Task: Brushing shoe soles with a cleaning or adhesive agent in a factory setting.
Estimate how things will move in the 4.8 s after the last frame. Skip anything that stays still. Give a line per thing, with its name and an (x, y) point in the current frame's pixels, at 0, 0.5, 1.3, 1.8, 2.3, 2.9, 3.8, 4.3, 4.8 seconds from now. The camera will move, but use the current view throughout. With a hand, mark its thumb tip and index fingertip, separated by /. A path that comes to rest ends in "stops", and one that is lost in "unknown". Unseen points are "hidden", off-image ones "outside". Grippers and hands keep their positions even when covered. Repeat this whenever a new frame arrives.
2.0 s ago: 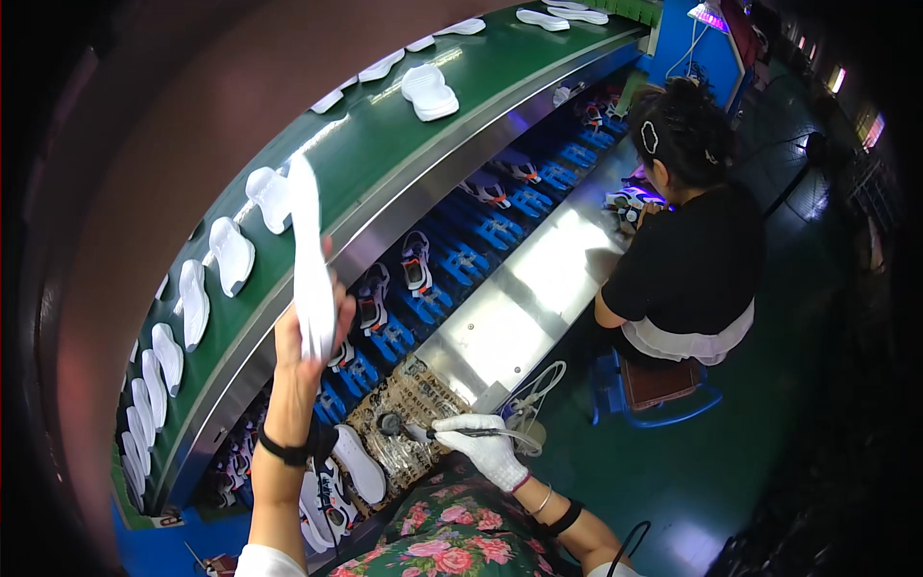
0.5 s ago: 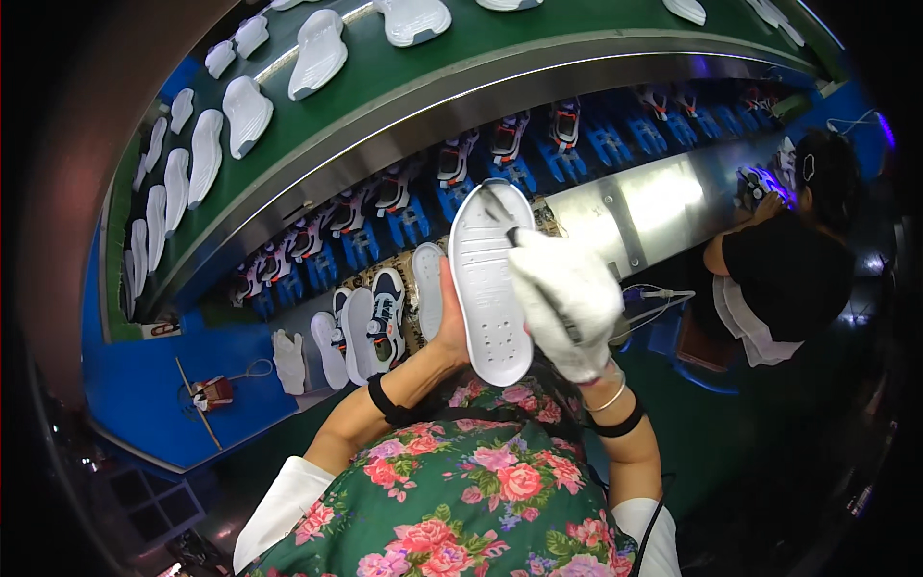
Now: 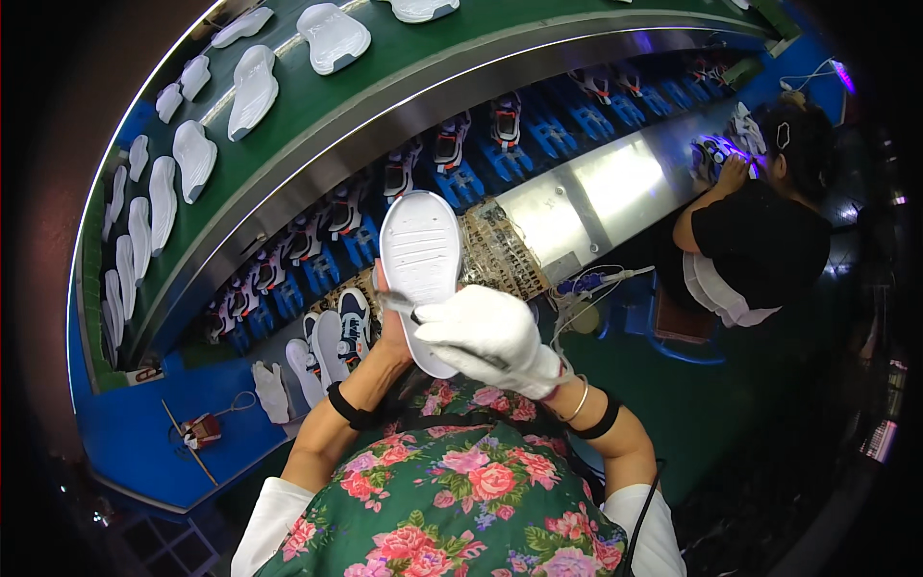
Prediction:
white shoe sole: (423, 281) (406, 276) (411, 246) (421, 265) (431, 272) (446, 257) (449, 244) (457, 215) (459, 185)
black-handled brush with feed tube: (430, 323) (449, 301) (431, 352) (467, 314) (486, 303) (502, 279) (473, 282) (487, 263) (470, 312)
left hand: (372, 263)/(439, 251) (353, 254)/(438, 250) (356, 212)/(444, 218) (380, 229)/(451, 250) (418, 267)/(447, 266) (407, 256)/(460, 250) (412, 243)/(468, 235) (412, 208)/(477, 203) (412, 179)/(491, 176)
right hand: (445, 335)/(432, 322) (452, 330)/(442, 316) (442, 370)/(425, 361) (460, 328)/(457, 312) (474, 310)/(470, 296) (500, 295)/(499, 272) (479, 289)/(471, 267) (483, 298)/(475, 277) (477, 326)/(469, 314)

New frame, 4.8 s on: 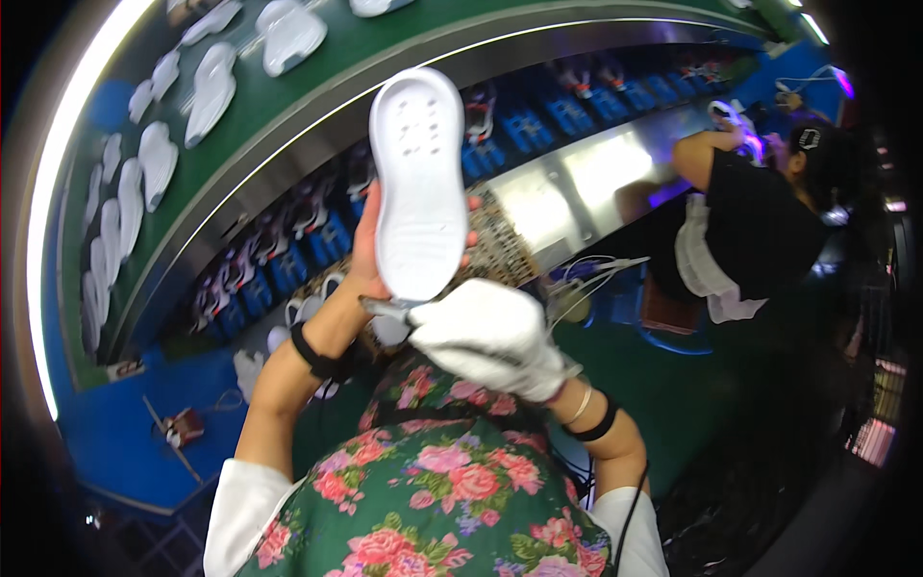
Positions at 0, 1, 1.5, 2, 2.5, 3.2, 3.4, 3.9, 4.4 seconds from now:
white shoe sole: (420, 185) (470, 177) (465, 166) (467, 232) (483, 58) outside stops
white shoe sole: outside outside outside outside outside outside outside (457, 181) (457, 246)
black-handled brush with feed tube: (430, 323) (460, 300) (468, 296) (525, 205) (605, 270) (585, 259) (576, 259) (585, 238) (504, 249)
left hand: (370, 178)/(455, 174) (415, 172)/(480, 190) (418, 156)/(485, 171) (430, 217)/(487, 229) (386, 49)/(501, 48) outside outside (433, 212)/(449, 196) (383, 231)/(466, 217)
right hand: (438, 338)/(428, 326) (474, 338)/(451, 321) (464, 319)/(458, 304) (521, 238)/(514, 216) (596, 275)/(595, 260) (575, 260)/(571, 247) (567, 261)/(563, 247) (583, 241)/(582, 226) (501, 262)/(502, 237)

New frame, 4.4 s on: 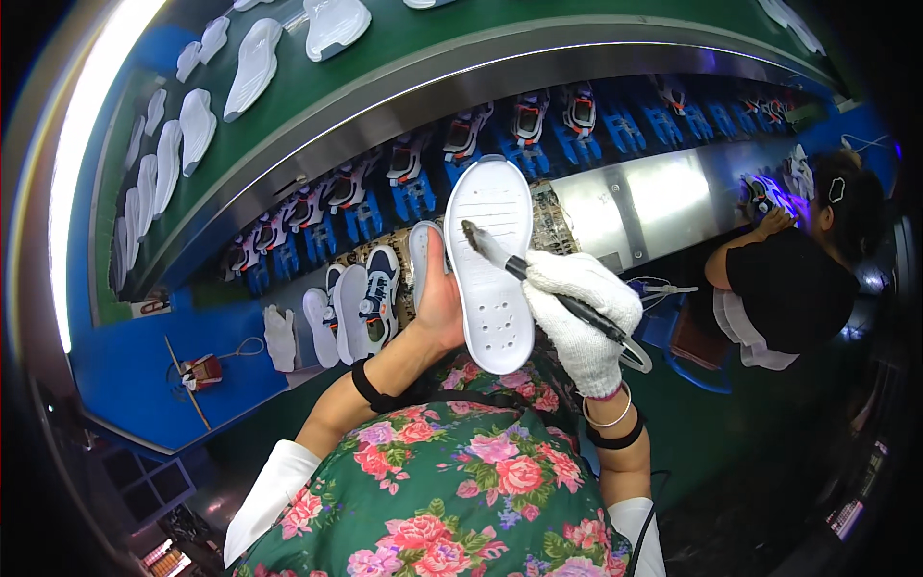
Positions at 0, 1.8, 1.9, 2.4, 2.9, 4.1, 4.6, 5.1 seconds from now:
white shoe sole: (490, 265) (502, 237) (505, 234) (498, 217) (520, 217) (538, 250) (525, 249) (549, 242)
black-handled brush with feed tube: (537, 280) (531, 279) (522, 284) (514, 349) (515, 319) (572, 296) (562, 287) (600, 234)
left hand: (423, 227)/(510, 226) (424, 194)/(517, 214) (426, 191)/(521, 214) (424, 175)/(506, 198) (456, 148)/(556, 182) (468, 244)/(522, 240) (476, 229)/(539, 231) (502, 228)/(558, 233)
right hand: (531, 292)/(537, 268) (518, 314)/(512, 297) (514, 317)/(505, 301) (509, 364)/(503, 349) (514, 341)/(506, 330) (564, 310)/(569, 294) (557, 303)/(558, 284) (590, 269)/(594, 236)

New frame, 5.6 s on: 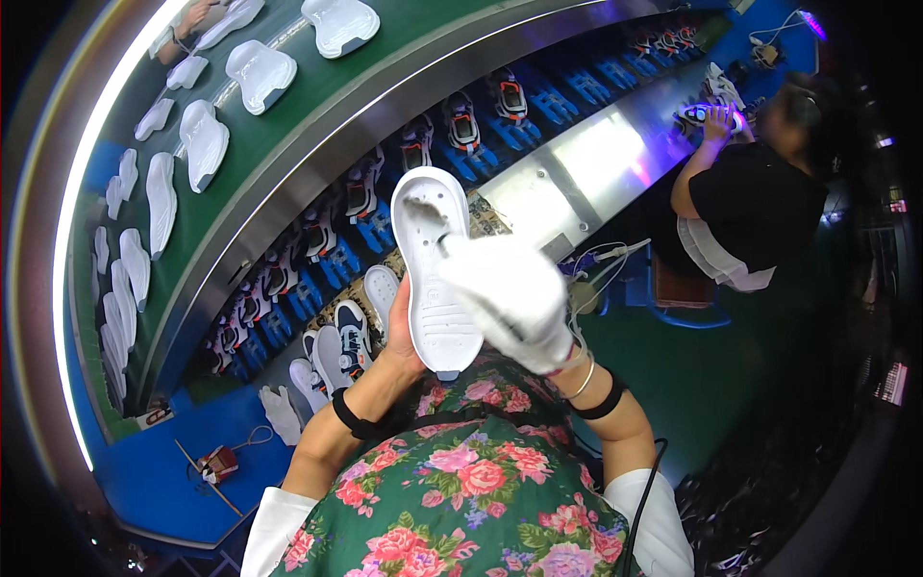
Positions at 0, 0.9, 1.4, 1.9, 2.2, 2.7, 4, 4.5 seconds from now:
white shoe sole: (437, 270) (422, 233) (427, 216) (446, 211) (467, 197) (472, 224) outside outside
black-handled brush with feed tube: (456, 255) (463, 319) (464, 329) (475, 343) (476, 343) (537, 251) (570, 227) (575, 207)
left hand: (398, 272)/(456, 261) (380, 233)/(451, 209) (378, 214)/(461, 208) (390, 209)/(475, 204) (409, 190)/(483, 199) (427, 219)/(486, 224) outside outside
right hand: (468, 293)/(453, 273) (469, 330)/(456, 316) (466, 346)/(450, 335) (481, 357)/(478, 351) (484, 364)/(472, 354) (527, 267)/(524, 245) (562, 230)/(555, 221) (570, 207)/(563, 200)

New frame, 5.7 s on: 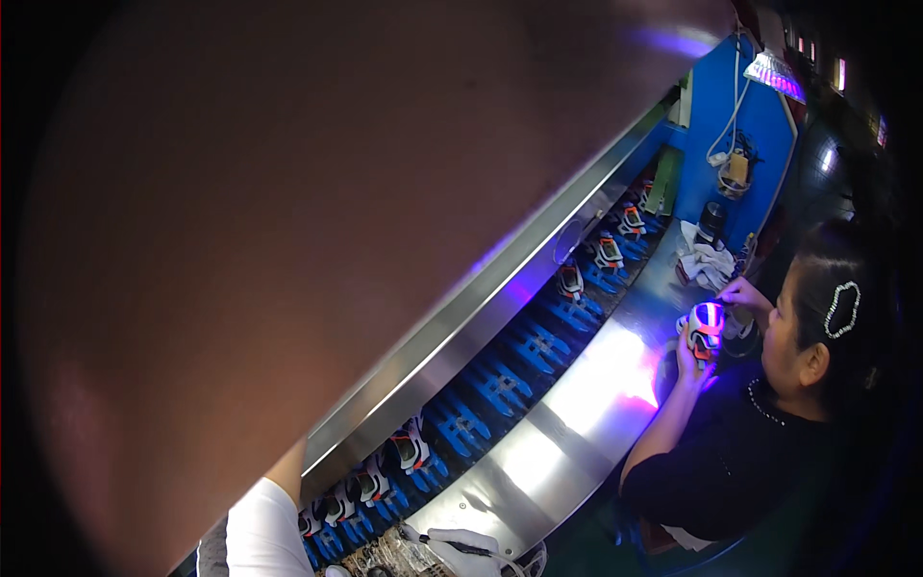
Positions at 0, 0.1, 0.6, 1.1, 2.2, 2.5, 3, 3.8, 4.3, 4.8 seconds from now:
white shoe sole: hidden hidden hidden hidden (595, 164) (580, 128) (508, 198) (415, 274) outside outside
black-handled brush with feed tube: (444, 542) (446, 538) (448, 541) (451, 545) (472, 560) (480, 549) (478, 554) outside outside outside
left hand: (363, 201)/(370, 175) (376, 201)/(381, 169) (373, 200)/(385, 176) (379, 222)/(374, 198) (590, 199)/(571, 179) (578, 153)/(554, 131) (486, 234)/(471, 211) (378, 271)/(380, 271) outside outside
right hand: (444, 525)/(435, 516) (447, 515)/(439, 506) (447, 491)/(443, 483) (439, 530)/(437, 520) (457, 563)/(457, 553) (461, 559)/(461, 549) (464, 561)/(464, 550) outside outside outside

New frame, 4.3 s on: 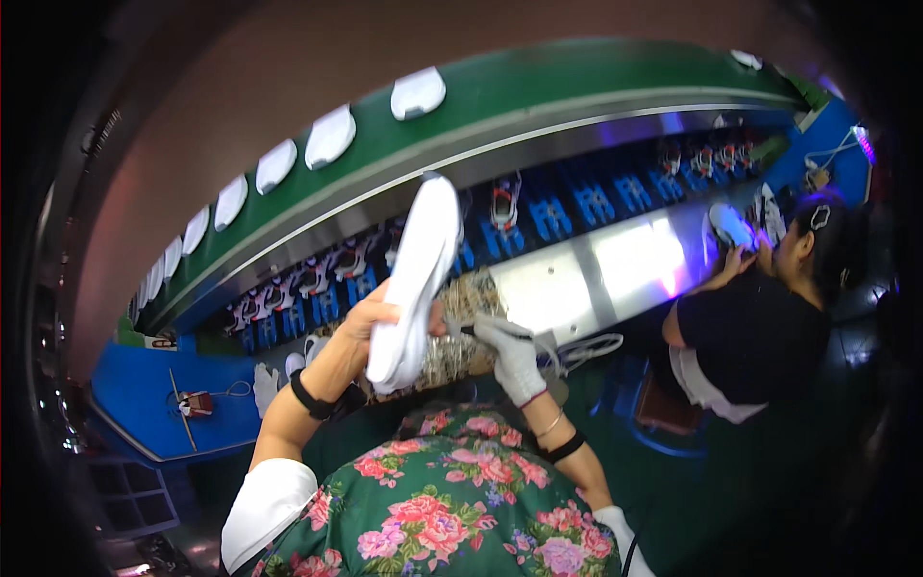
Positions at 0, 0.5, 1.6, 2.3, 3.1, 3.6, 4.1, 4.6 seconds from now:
white shoe sole: (415, 281) (398, 364) (385, 351) (380, 358) (353, 347) (334, 329) (363, 328) (384, 340)
black-handled brush with feed tube: (483, 333) (443, 326) (348, 371) (350, 380) (346, 378) (343, 407) (360, 391) (377, 413)
left hand: (391, 318)/(434, 275) (378, 363)/(409, 346) (340, 330)/(402, 321) (328, 332)/(394, 318) (305, 329)/(372, 328) (297, 310)/(357, 322) (317, 290)/(383, 296) (353, 293)/(412, 320)
right hand: (482, 328)/(479, 319) (444, 325)/(442, 311) (362, 383)/(346, 369) (362, 388)/(346, 376) (355, 400)/(336, 389) (356, 417)/(337, 404) (371, 419)/(351, 404) (382, 419)/(373, 409)

